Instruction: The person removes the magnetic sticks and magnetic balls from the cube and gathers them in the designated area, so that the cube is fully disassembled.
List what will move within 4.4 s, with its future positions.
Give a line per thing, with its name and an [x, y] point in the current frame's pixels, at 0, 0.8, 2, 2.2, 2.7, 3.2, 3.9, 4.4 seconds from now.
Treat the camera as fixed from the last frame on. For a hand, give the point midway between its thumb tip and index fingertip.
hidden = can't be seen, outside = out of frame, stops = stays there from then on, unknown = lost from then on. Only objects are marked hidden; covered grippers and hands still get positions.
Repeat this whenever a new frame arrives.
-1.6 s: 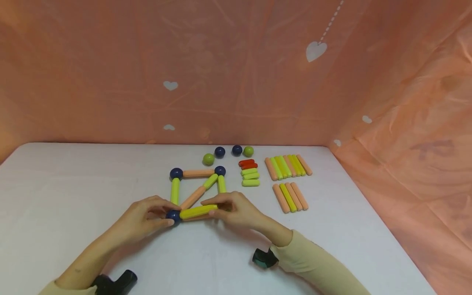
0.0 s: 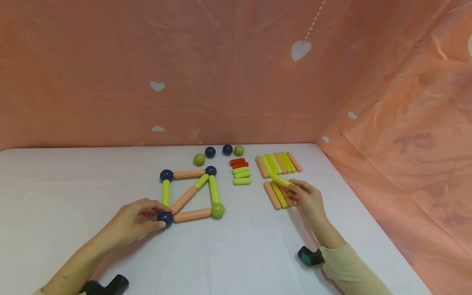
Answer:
long yellow magnetic stick: [284, 183] [294, 191] stops
green magnetic ball: [218, 211] [218, 211] [217, 209] [218, 209] [219, 209] [219, 208] [222, 210] [223, 201]
left hand: [165, 219] [165, 219] [166, 218] [168, 219] [176, 220] stops
right hand: [286, 183] [296, 188] [213, 207] [210, 210] [208, 213] [208, 209] [209, 212] [209, 202]

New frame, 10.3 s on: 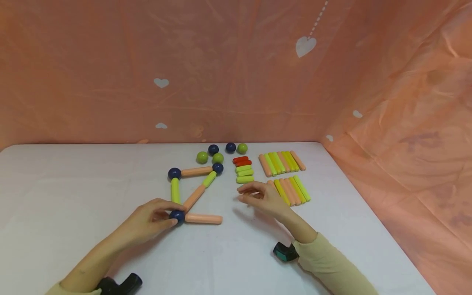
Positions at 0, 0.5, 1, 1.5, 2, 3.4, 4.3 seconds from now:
long peach magnetic stick: [204, 219] [204, 217] [205, 222] [245, 195] [284, 178] [306, 185] [307, 186]
dark blue magnetic ball: [177, 217] [178, 216] [178, 217] [178, 219] [177, 220] [177, 219] [193, 229]
left hand: [178, 217] [179, 217] [179, 217] [178, 220] [180, 220] [179, 220] [177, 206]
right hand: [237, 195] [204, 219] [206, 217] [242, 195] [282, 180] [305, 183] [240, 188]

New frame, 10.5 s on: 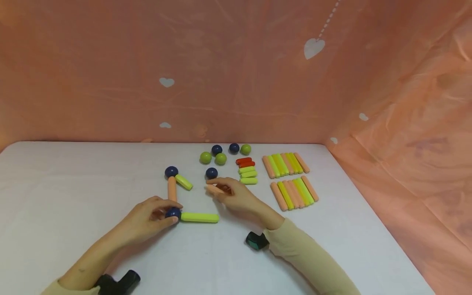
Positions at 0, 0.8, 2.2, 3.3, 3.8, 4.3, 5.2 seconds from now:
long peach magnetic stick: [218, 192] [275, 188] [313, 182] [315, 187] stops
right hand: [208, 190] [265, 181] [306, 174] [310, 176] [278, 172] [254, 176] [222, 205]

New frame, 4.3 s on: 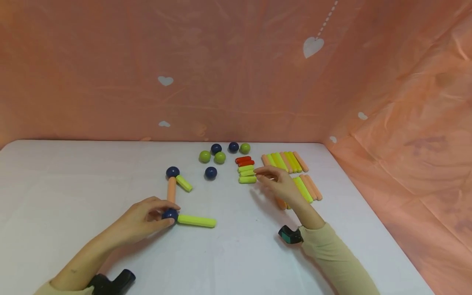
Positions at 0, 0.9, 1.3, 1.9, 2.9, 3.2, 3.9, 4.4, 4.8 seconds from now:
long lime magnetic stick: [197, 220] [197, 220] [198, 218] [196, 217] [224, 215] [233, 206] [263, 198] [281, 192] [295, 185]
right hand: [254, 175] [221, 204] [206, 217] [182, 219] [211, 210] [223, 203] [255, 192] [274, 185] [289, 178]

